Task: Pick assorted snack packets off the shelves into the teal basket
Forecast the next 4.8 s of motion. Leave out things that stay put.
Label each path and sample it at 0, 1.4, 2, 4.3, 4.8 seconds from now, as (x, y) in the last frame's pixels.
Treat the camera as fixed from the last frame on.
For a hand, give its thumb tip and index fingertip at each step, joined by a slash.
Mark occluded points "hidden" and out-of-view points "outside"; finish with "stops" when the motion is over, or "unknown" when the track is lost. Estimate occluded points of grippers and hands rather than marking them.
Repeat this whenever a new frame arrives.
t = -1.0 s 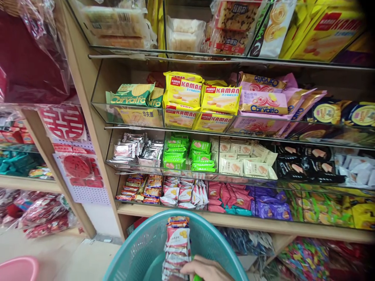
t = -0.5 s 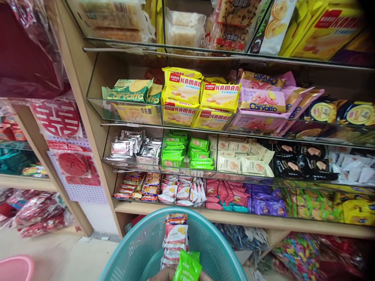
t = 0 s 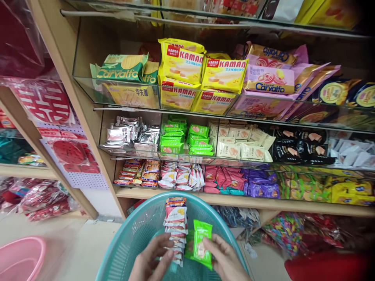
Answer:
green snack packet: (201, 243) (192, 242) (193, 244) (190, 232) (190, 232)
right hand: (202, 242)/(200, 245) (192, 259)/(195, 241) (199, 269)/(195, 235) (198, 135)/(193, 127) (199, 134)/(193, 124)

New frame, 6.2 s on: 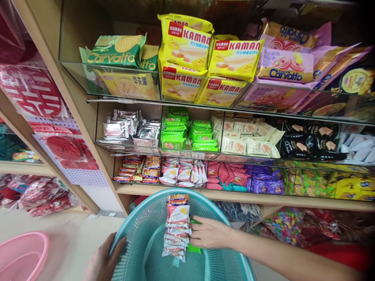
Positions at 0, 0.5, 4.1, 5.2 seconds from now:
green snack packet: (195, 245) (194, 244) (196, 237) hidden
green snack packet: hidden hidden (214, 218) (197, 232)
right hand: (194, 240)/(193, 241) (198, 241)/(193, 241) (220, 198)/(221, 206) (198, 247)/(195, 209)

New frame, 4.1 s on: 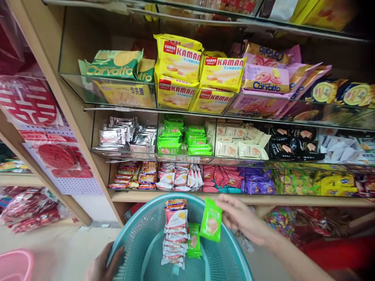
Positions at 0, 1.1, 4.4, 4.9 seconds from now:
green snack packet: (211, 220) (195, 237) (192, 240) (192, 240)
green snack packet: hidden hidden (170, 136) (187, 146)
right hand: (216, 200)/(217, 209) (197, 252)/(193, 213) (169, 139)/(177, 137) (187, 148)/(191, 145)

